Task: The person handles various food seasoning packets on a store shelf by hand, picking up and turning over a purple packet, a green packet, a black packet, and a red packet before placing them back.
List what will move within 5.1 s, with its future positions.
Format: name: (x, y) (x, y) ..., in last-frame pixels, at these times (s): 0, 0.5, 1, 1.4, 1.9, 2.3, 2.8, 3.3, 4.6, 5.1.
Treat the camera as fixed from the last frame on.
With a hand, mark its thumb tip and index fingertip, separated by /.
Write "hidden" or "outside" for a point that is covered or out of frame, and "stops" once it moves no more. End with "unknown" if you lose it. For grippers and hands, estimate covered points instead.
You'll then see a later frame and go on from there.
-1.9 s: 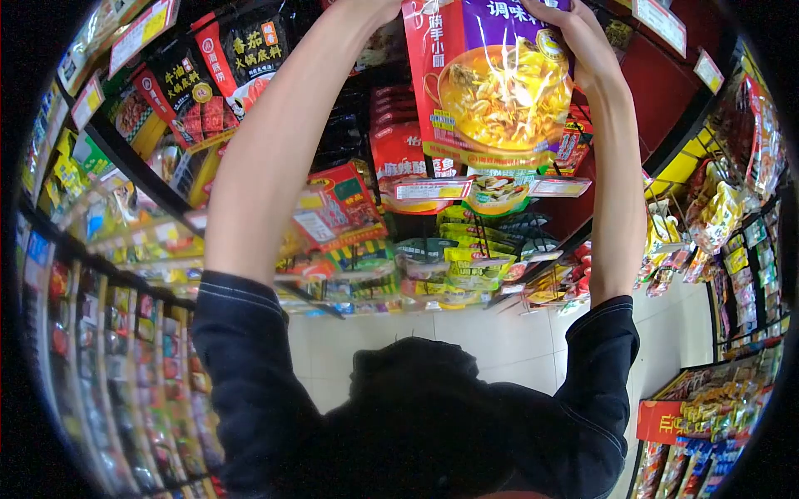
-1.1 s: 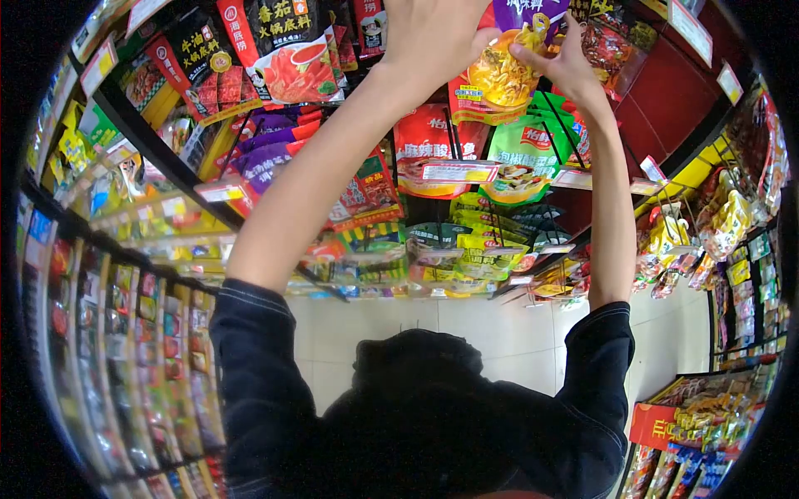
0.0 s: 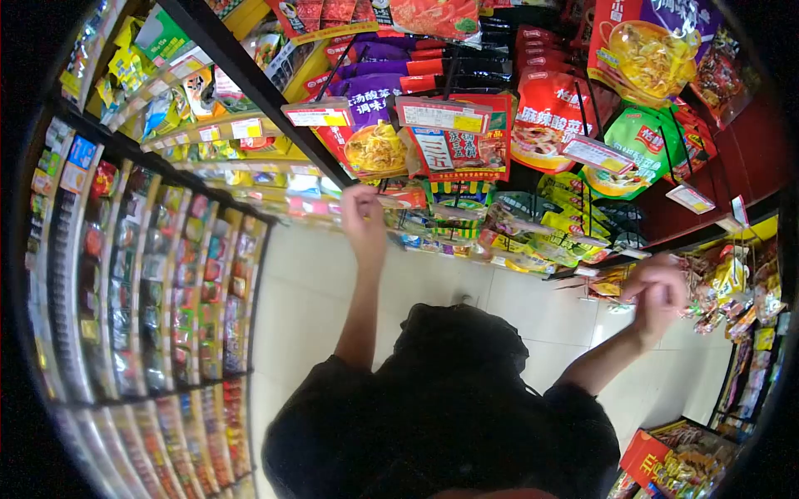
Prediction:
green seasoning packet: (632, 152) (632, 152) (632, 152) (637, 154) (639, 165) (632, 193) (643, 221) (632, 247) (686, 236) (681, 227)
left hand: (376, 200)/(373, 193) (426, 185)/(412, 170) (452, 277)/(456, 271) (461, 268)/(464, 265) (497, 265)/(498, 265) (554, 225)/(555, 209) (623, 216)/(618, 203) (612, 244)/(607, 236) (718, 217)/(716, 207) (717, 213)/(719, 203)
right hand: (651, 276)/(645, 263) (536, 267)/(533, 257) (641, 198)/(662, 196) (632, 180)/(639, 178) (644, 195)/(638, 191) (643, 214)/(634, 209) (649, 239)/(639, 235) (646, 265)/(635, 258) (718, 226)/(716, 222) (714, 222)/(718, 213)

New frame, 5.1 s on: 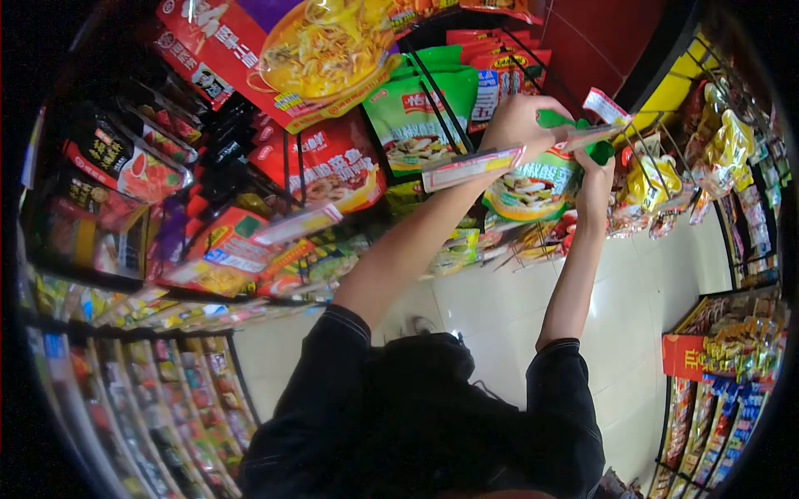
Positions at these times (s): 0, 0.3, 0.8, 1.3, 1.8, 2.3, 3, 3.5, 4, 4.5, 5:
green seasoning packet: (539, 172) (531, 165) (521, 95) (504, 111) stops
purple and red fish seasoning packet: (198, 262) (198, 262) (198, 262) (198, 262) (198, 262) (194, 266) (167, 336) (180, 405) (323, 328) (388, 356) (578, 68)
left hand: (566, 134)/(564, 120) (558, 126)/(556, 114) (516, 86)/(517, 63) (386, 295)/(390, 282) (220, 301)/(209, 306) (233, 295)/(224, 293) (184, 373)/(181, 373) (194, 440)/(192, 436) (321, 376)/(315, 366) (363, 328)/(360, 298) outside
right hand: (576, 142)/(578, 129) (565, 139)/(566, 126) (497, 165)/(519, 130) (476, 188)/(486, 170) (348, 304)/(340, 303) (349, 320)/(342, 319) (331, 325)/(325, 325) (274, 358)/(269, 350) (359, 305)/(371, 289) (451, 303)/(459, 277) (670, 40)/(637, 33)

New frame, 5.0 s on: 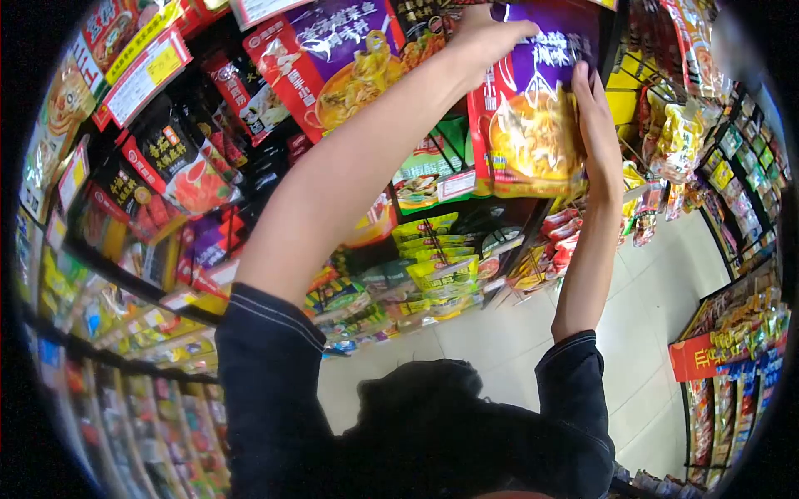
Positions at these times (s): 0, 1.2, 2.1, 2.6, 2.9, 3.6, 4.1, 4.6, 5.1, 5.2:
purple and red fish seasoning packet: (534, 102) (535, 63) (558, 79) (557, 81) (561, 82) (558, 86) (522, 58) (495, 39) (487, 46) (487, 46)
left hand: (537, 29)/(541, 26) outside outside outside outside outside (506, 28)/outside (286, 377)/(279, 356) (180, 434)/(158, 438) (167, 433)/(193, 425)
right hand: (581, 64)/(567, 67) (578, 1)/(569, 3) (589, 7)/(580, 7) (574, 7)/(563, 9) (581, 8)/(571, 9) (567, 14)/(556, 19) outside (519, 20)/(541, 16) (365, 327)/(357, 334) (353, 344)/(345, 353)

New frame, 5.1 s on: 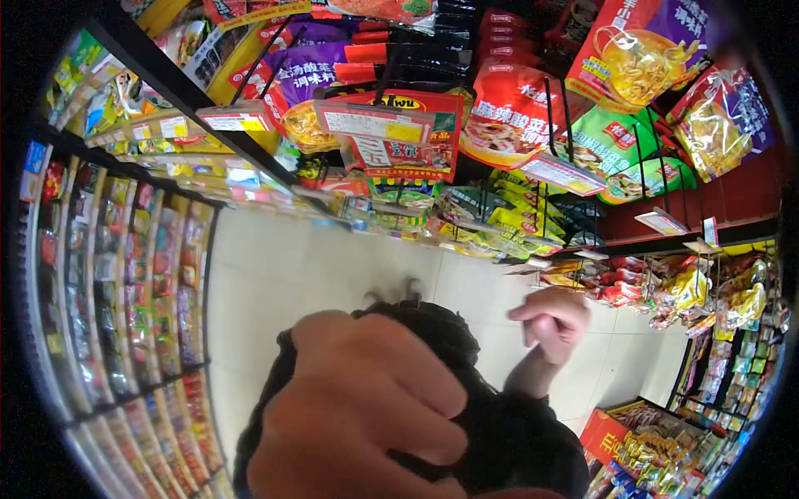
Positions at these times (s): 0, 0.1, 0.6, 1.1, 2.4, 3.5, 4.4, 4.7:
black beef hotpot base packet: (256, 10) (256, 10) (256, 10) (256, 10) (256, 10) hidden (488, 266) (518, 264)
left hand: outside outside (379, 298)/(385, 295) (297, 163)/(282, 146) (185, 48)/(189, 29) (116, 43)/(119, 48) (443, 287)/(446, 268) (513, 238)/(511, 208)
right hand: (540, 317)/(514, 312) (494, 315)/(471, 315) (426, 284)/(413, 289) (413, 282)/(403, 285) (424, 267)/(419, 260) (429, 276)/(424, 270) (520, 269)/(525, 243) (529, 250)/(538, 239)

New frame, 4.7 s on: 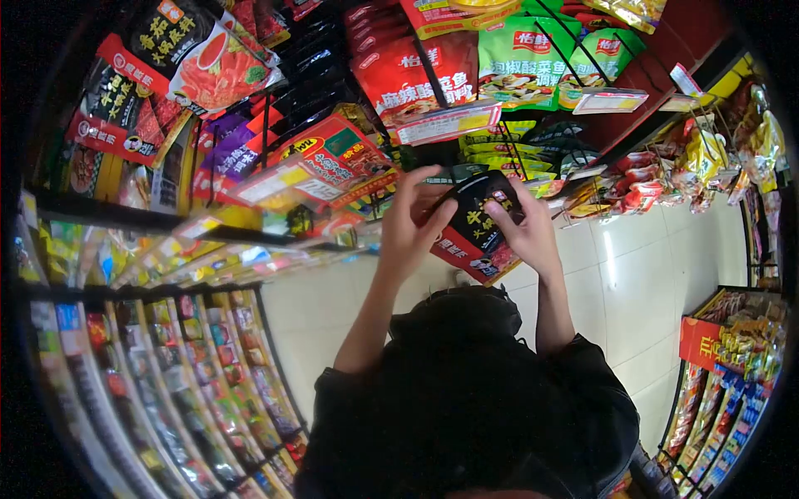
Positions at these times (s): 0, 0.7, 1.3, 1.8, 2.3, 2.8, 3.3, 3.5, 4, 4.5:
black beef hotpot base packet: (481, 225) (570, 191) (568, 198) (645, 214) (724, 101) outside outside outside outside outside
left hand: (455, 204)/(441, 177) (554, 192)/(547, 189) (575, 189)/(572, 187) (537, 192)/(538, 204) (536, 259)/(537, 261) (513, 258)/(517, 261) (508, 260)/(513, 260) (508, 261)/(513, 264) (498, 263)/(503, 264) (479, 264)/(484, 265)
right hand: (490, 205)/(496, 189) (564, 205)/(602, 179) (545, 230)/(578, 177) (634, 238)/(658, 184) unknown

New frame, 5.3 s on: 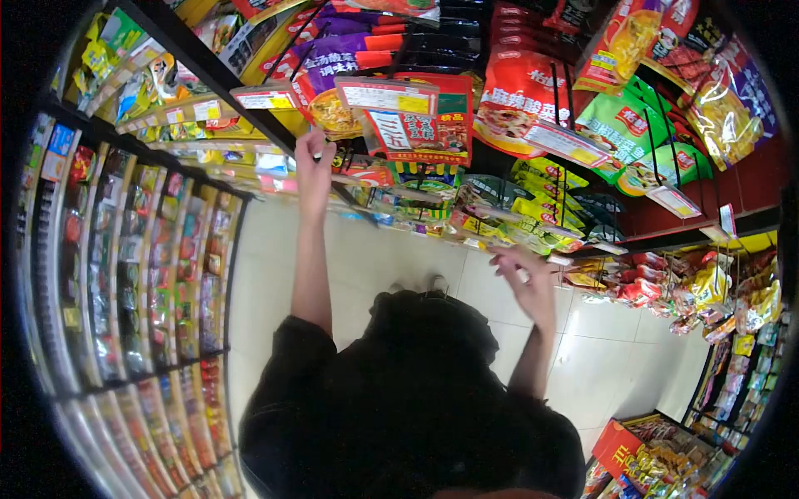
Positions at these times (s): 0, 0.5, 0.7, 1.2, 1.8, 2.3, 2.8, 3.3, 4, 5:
red and black tomato hotpot base packet: (399, 7) (399, 7) (399, 7) (399, 7) outside outside (140, 88) (494, 312) (602, 232) (619, 217)
left hand: (330, 143)/(319, 133) (324, 125)/(300, 119) (324, 144)/(305, 132) (296, 130)/(310, 125) outside outside (175, 61)/(193, 39) (431, 266)/(436, 244) (505, 269)/(507, 262) (475, 269)/(478, 271)
right hand: (500, 264)/(491, 253) (472, 281)/(465, 271) (465, 279)/(458, 270) (444, 272)/(438, 262) (457, 273)/(452, 265) (461, 271)/(456, 262) (466, 262)/(460, 253) (580, 300)/(534, 253) (641, 217)/(637, 210) (654, 198)/(656, 195)

